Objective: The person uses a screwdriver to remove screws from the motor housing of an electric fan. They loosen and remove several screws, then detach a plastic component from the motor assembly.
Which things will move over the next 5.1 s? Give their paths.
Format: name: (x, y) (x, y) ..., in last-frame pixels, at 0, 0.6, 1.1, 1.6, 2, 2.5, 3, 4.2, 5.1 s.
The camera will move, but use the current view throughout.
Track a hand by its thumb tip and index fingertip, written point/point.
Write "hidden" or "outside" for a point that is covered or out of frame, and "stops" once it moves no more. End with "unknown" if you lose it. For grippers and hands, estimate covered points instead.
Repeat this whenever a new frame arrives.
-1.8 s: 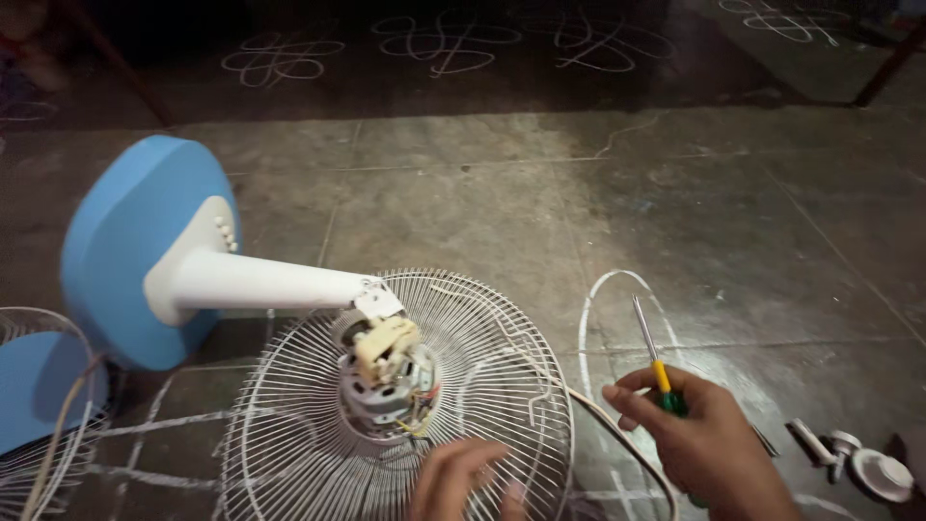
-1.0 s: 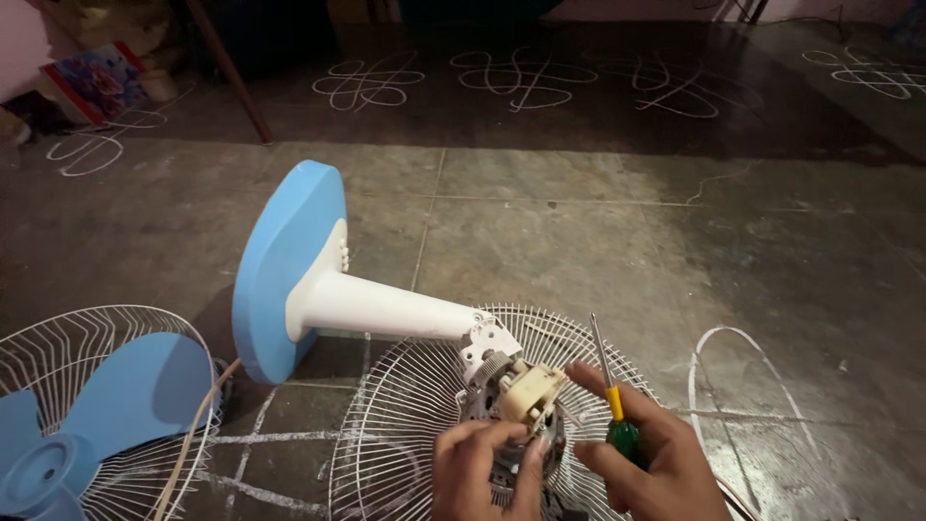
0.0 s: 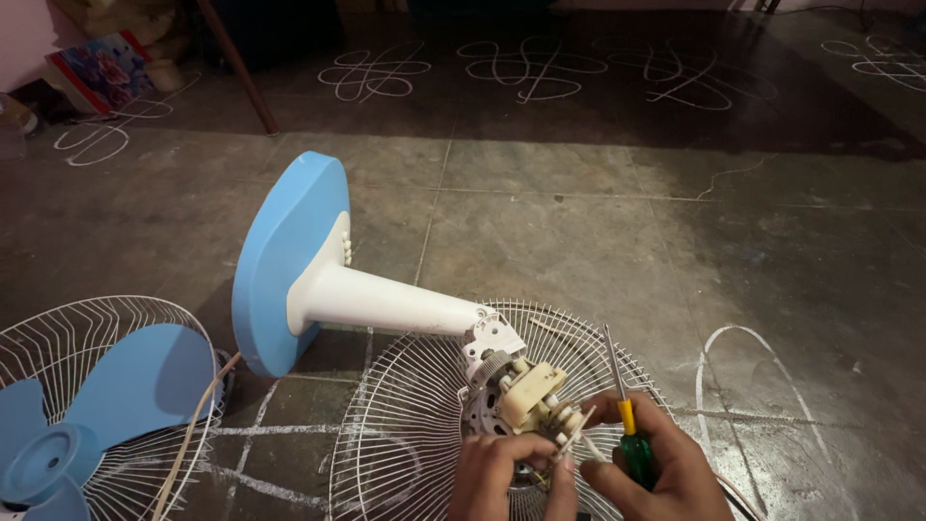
green and yellow screwdriver: (628, 420) (656, 426) (783, 456) (915, 460) outside outside outside (843, 447) (668, 469)
beige plastic gear assembly with shaft: (566, 423) (608, 453) (737, 485) (860, 508) outside outside (892, 469) hidden (839, 469)
blue and white table fan with motor and rear grille: (503, 386) (503, 386) (503, 386) (503, 386) (503, 386) (503, 386) (503, 386) (503, 386) (516, 410)
left hand: (561, 470)/(546, 453) (605, 513)/(593, 481) (683, 493)/(642, 437) (797, 474)/(764, 453) (904, 470)/(865, 449) outside/(899, 427) (841, 448)/(821, 436) (460, 471)/(423, 435) (435, 436)/(368, 374)
right hand: (594, 466)/(597, 409) (608, 466)/(618, 429) (739, 498)/(732, 470) outside/(840, 454) outside outside outside (780, 459)/(818, 485) outside/(665, 475)

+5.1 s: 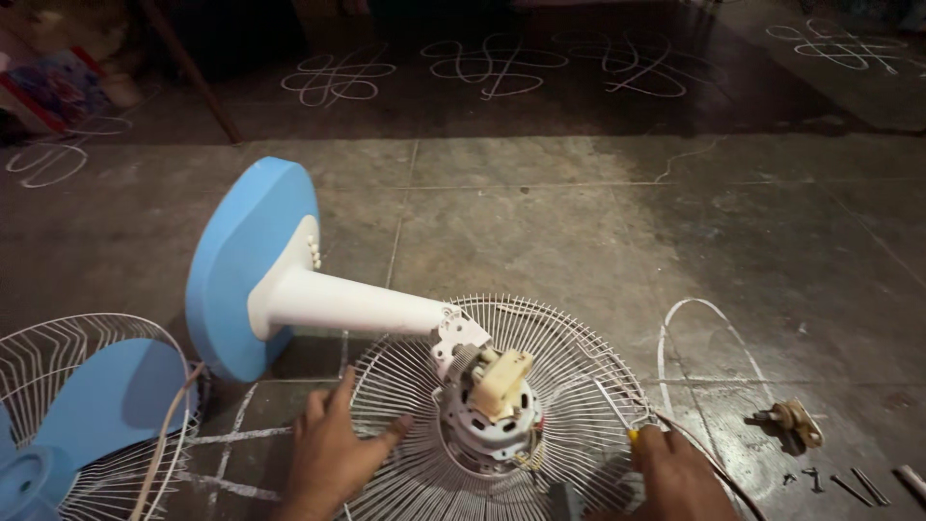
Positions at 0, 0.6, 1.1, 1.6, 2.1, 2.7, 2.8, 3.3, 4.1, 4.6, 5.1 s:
green and yellow screwdriver: (634, 434) (694, 371) (659, 370) (655, 412) (584, 393) (586, 388) (581, 388) (526, 376) (514, 340) (531, 349) (539, 367)
blue and white table fan with motor and rear grille: (486, 391) (506, 383) (503, 374) (512, 375) (510, 377) (506, 383) (504, 385) (504, 388) (509, 389) (511, 394) (516, 392)
left hand: (410, 423)/(342, 369) (441, 480)/(344, 464) (508, 409)/(495, 400) (525, 401)/(513, 390) (551, 410)/(480, 378) (499, 395)/(496, 336) (499, 397)/(495, 340) stops
right hand: (598, 516)/(631, 441) (623, 416)/(696, 404) (660, 408)/(670, 381) (695, 424)/(711, 407) (626, 422)/(630, 409) (614, 405)/(623, 393) (616, 405)/(626, 396) (517, 360)/(599, 377) (518, 351)/(547, 339) (507, 384)/(508, 350) (493, 301)/(590, 345)

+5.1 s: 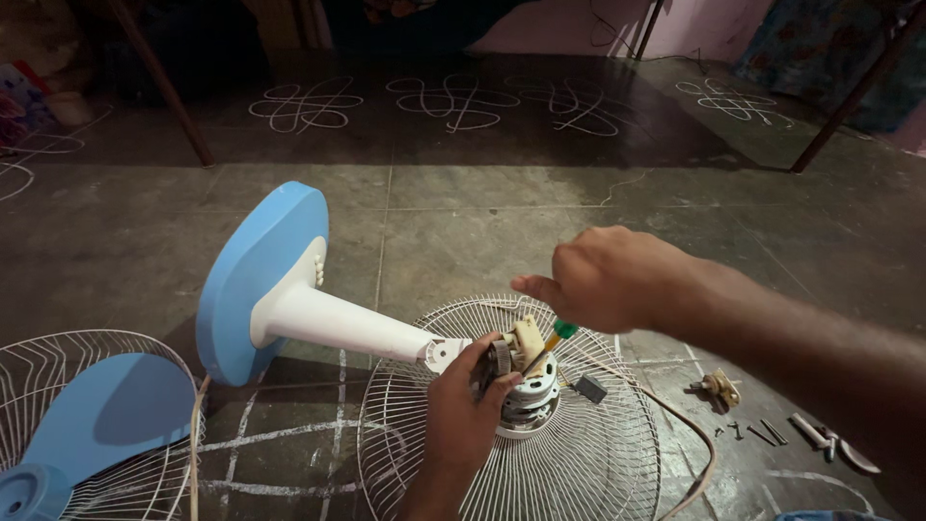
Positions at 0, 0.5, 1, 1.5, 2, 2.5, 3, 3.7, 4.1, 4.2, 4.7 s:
green and yellow screwdriver: (554, 340) (537, 355) (546, 340) (554, 337) (549, 338) (552, 338) (555, 321) (537, 339) (547, 340) (540, 343) (537, 342)
left hand: (514, 377)/(498, 337) (517, 379)/(499, 336) (516, 374)/(498, 332) (509, 377)/(496, 331) (509, 377)/(497, 329) (509, 391)/(487, 350) (514, 395)/(497, 376) (526, 388)/(514, 365) (527, 386)/(515, 363) (526, 385)/(516, 363) (541, 377)/(492, 337)
right hand: (517, 292)/(590, 321) (520, 330)/(534, 322) (548, 357)/(545, 331) (532, 316)/(589, 318) (556, 349)/(546, 328) (548, 327)/(565, 306) (529, 333)/(542, 307) (555, 325)/(539, 329) (529, 310)/(557, 305) (540, 308)/(554, 303) (554, 322)/(531, 325)

